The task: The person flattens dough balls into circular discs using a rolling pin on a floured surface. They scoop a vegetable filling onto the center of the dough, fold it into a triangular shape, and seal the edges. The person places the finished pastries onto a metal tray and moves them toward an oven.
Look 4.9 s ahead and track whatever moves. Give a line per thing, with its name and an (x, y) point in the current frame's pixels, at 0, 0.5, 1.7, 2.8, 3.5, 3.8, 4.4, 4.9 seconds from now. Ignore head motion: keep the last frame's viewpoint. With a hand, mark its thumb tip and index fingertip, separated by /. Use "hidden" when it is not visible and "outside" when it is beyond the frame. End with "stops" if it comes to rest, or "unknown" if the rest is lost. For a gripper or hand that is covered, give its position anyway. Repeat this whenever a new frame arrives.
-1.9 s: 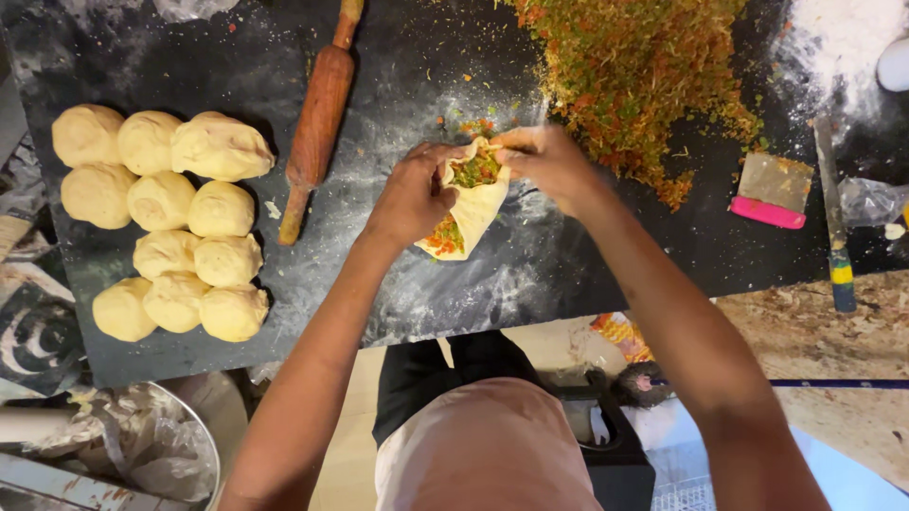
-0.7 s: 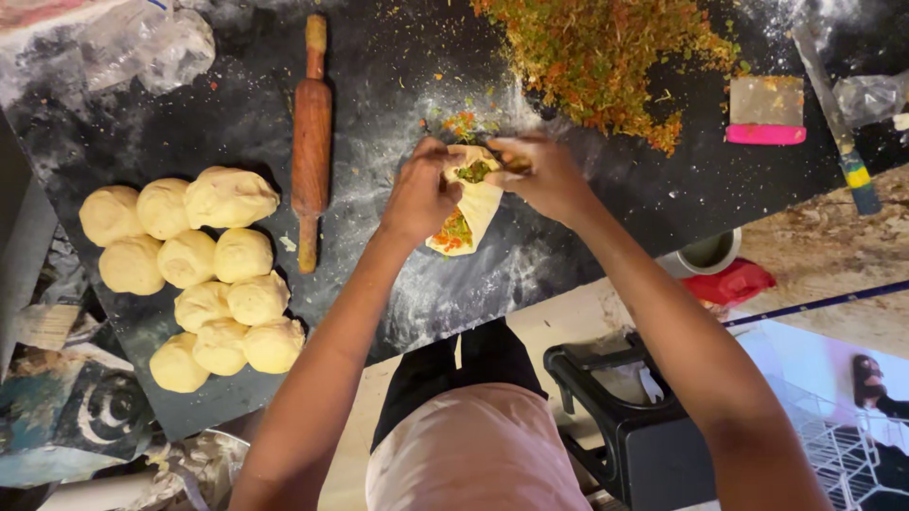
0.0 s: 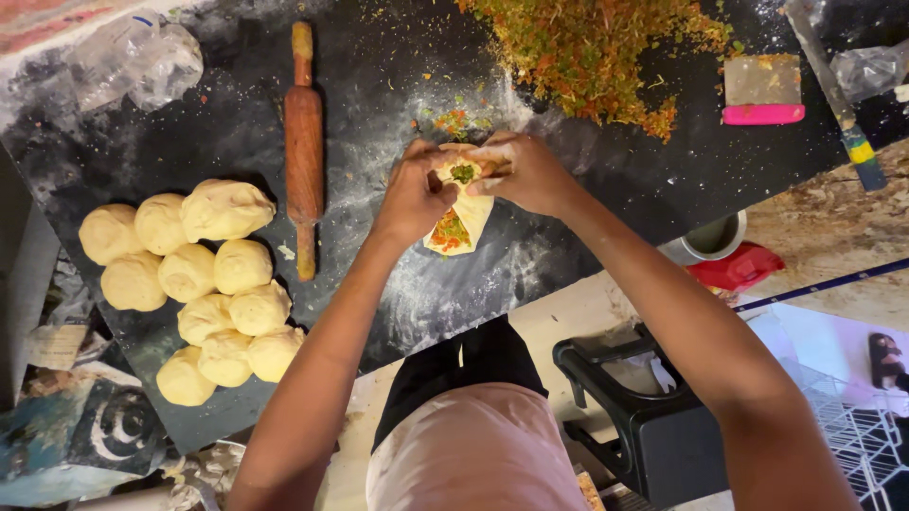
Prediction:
vegetable-stuffed dough: (460, 203) (463, 194) (448, 198) (441, 232) (433, 241) (438, 237) (429, 236) (439, 234)
left hand: (455, 189)/(460, 154) (456, 182)/(464, 156) (430, 178)/(446, 129) (433, 245)/(424, 207) (434, 249)/(436, 206) (433, 249)/(434, 210) (433, 250)/(449, 215) (431, 251)/(444, 218)
right hand: (471, 192)/(469, 156) (476, 179)/(464, 161) (449, 178)/(444, 166) (521, 174)/(522, 128) (465, 250)/(440, 230) (479, 231)/(473, 212) (469, 269)/(443, 237) (483, 249)/(489, 232)

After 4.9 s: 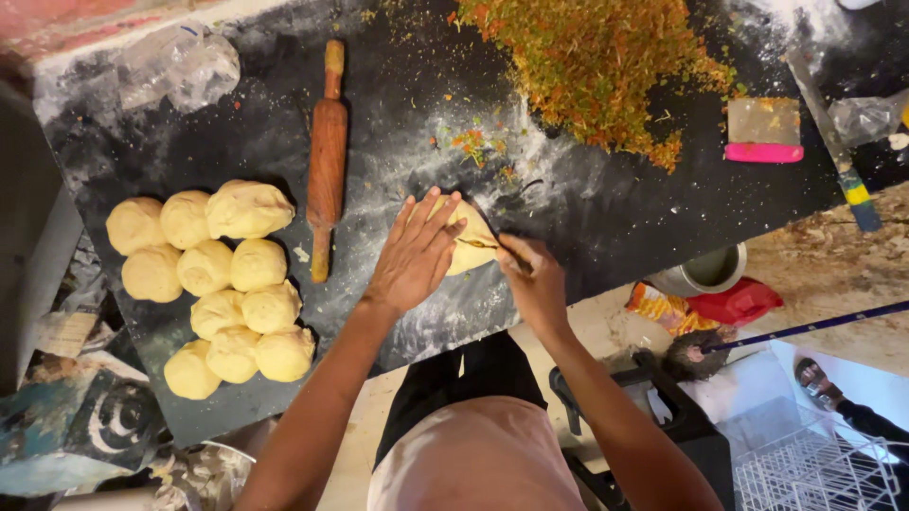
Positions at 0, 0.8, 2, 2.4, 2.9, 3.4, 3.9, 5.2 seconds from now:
vegetable-stuffed dough: (456, 236) (449, 231) (443, 232) (443, 233) (441, 230) (439, 225) (439, 226) (451, 213)
left hand: (448, 252)/(461, 220) (442, 246)/(452, 214) (442, 243)/(452, 214) (440, 240)/(446, 203) (409, 236)/(374, 187) (378, 218)/(351, 180) (363, 208)/(348, 170) (423, 236)/(400, 179)
right hand: (498, 251)/(504, 235) (494, 241)/(491, 227) (461, 237)/(461, 226) (452, 239)/(453, 222) (438, 241)/(445, 215) (430, 228)/(441, 215) (429, 236)/(433, 215) (460, 159)/(462, 170)

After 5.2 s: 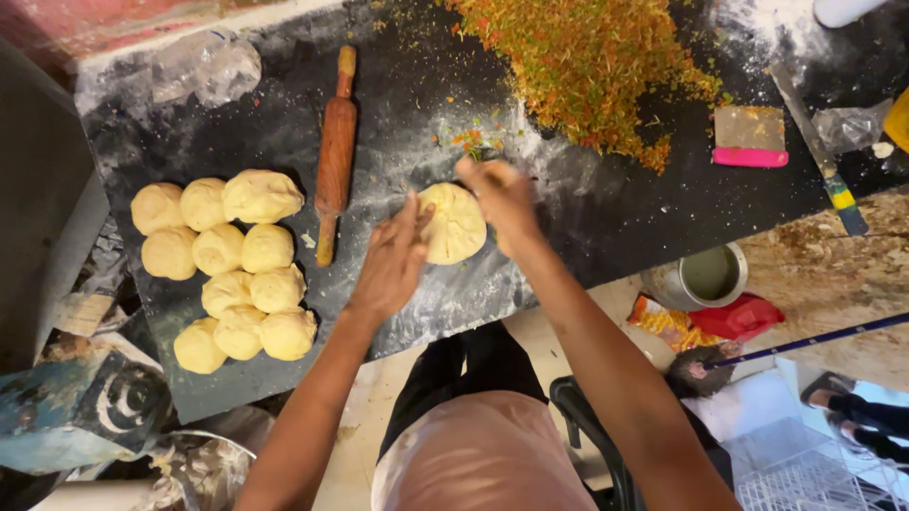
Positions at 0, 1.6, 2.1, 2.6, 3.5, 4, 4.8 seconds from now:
vegetable-stuffed dough: (450, 223) (308, 350) (333, 373) (294, 355) (425, 270) (429, 274) (447, 271)
left hand: (422, 243)/(403, 189) (265, 361)/(294, 326) (306, 333)/(333, 298) (257, 362)/(280, 322) (329, 286)/(362, 260) (364, 317)/(387, 287) (385, 317)/(399, 275)
right hand: (461, 173)/(463, 184) (480, 136)/(479, 93) unknown

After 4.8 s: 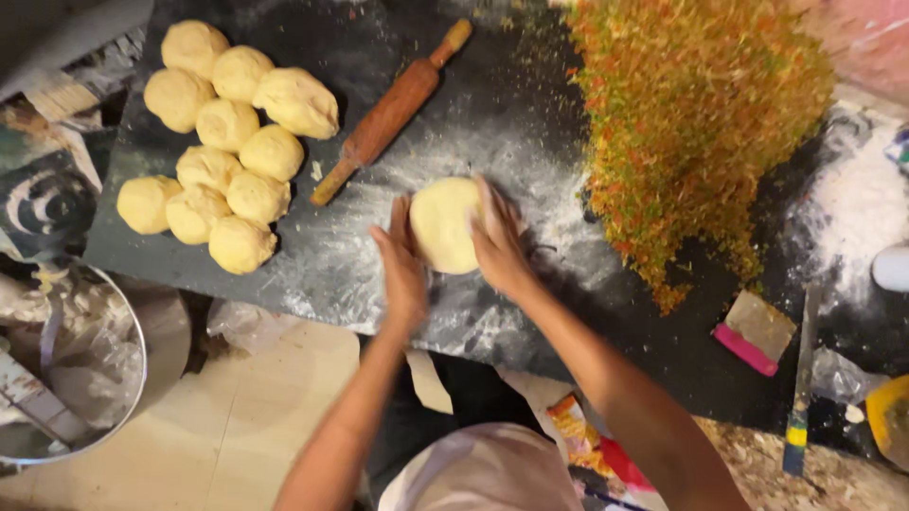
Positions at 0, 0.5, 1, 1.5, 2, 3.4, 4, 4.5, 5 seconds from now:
vegetable-stuffed dough: (452, 224) (470, 219) (473, 214) (478, 200) (493, 240) (474, 213) (437, 226) (466, 192) (505, 214)
left hand: (371, 233)/(398, 204) (367, 212)/(411, 184) (379, 203)/(418, 176) (395, 222)/(419, 188) (401, 248)/(424, 206) (378, 267)/(395, 222) (336, 225)/(372, 188) (412, 245)/(407, 183) (459, 178)/(474, 126)
right hand: (471, 208)/(482, 165) (445, 151)/(481, 91) (501, 181)/(533, 132) (484, 163)/(489, 123) (468, 167)/(504, 100) (423, 169)/(443, 113) (416, 168)/(469, 110) (482, 173)/(500, 168) (492, 164)/(558, 110)

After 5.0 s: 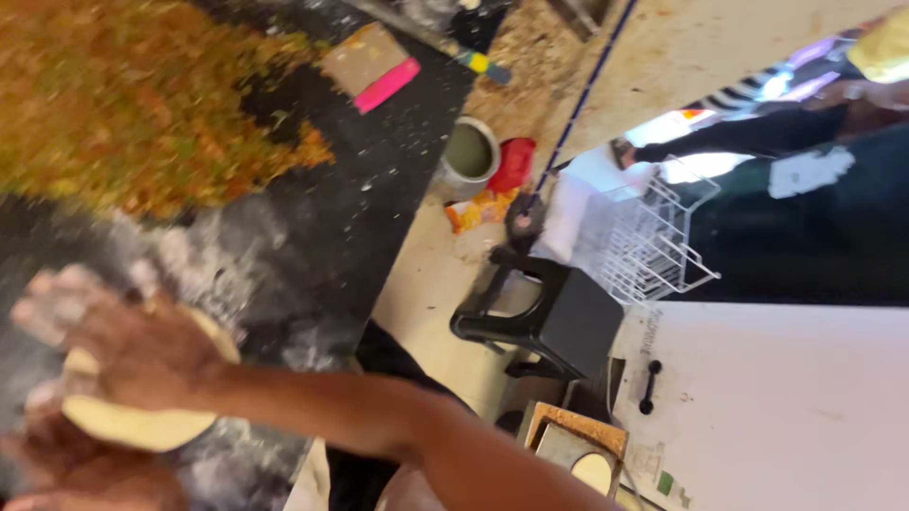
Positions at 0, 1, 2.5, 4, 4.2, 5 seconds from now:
vegetable-stuffed dough: (149, 380) (114, 343) (126, 348) (158, 392) (151, 393) (149, 412)
right hand: (51, 397)/(22, 305) (92, 351)/(78, 264) (86, 293)/(113, 254) (52, 354)/(11, 289) (95, 379)/(42, 322) (70, 397)/outside

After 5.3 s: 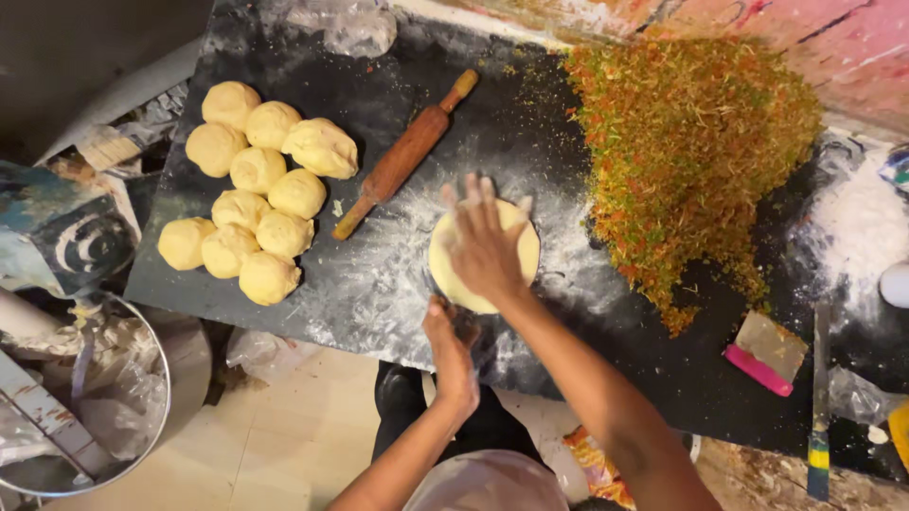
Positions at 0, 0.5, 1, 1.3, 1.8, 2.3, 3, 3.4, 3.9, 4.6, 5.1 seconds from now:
vegetable-stuffed dough: (484, 255) (479, 261) (479, 263) (478, 268) (477, 264) (473, 257) (490, 255) (482, 250) (502, 258) (490, 257) (436, 320)
left hand: (430, 308)/(439, 293) (397, 297)/(426, 278) (411, 307)/(431, 289) (470, 319)/(454, 275) (465, 325)/(453, 276) (465, 325)/(459, 282) (446, 302)/(436, 266) (361, 233)/(403, 206) (393, 303)/(431, 274) (417, 323)/(446, 301) (378, 378)/(356, 364)
right hand: (449, 230)/(454, 185) (478, 202)/(501, 154) (420, 234)/(429, 185) (434, 186)/(455, 138) (460, 223)/(487, 177) (448, 166)/(476, 120) (460, 212)/(484, 164) (424, 165)/(447, 115) (466, 249)/(478, 202) (500, 197)/(519, 158) (437, 300)/(432, 273)

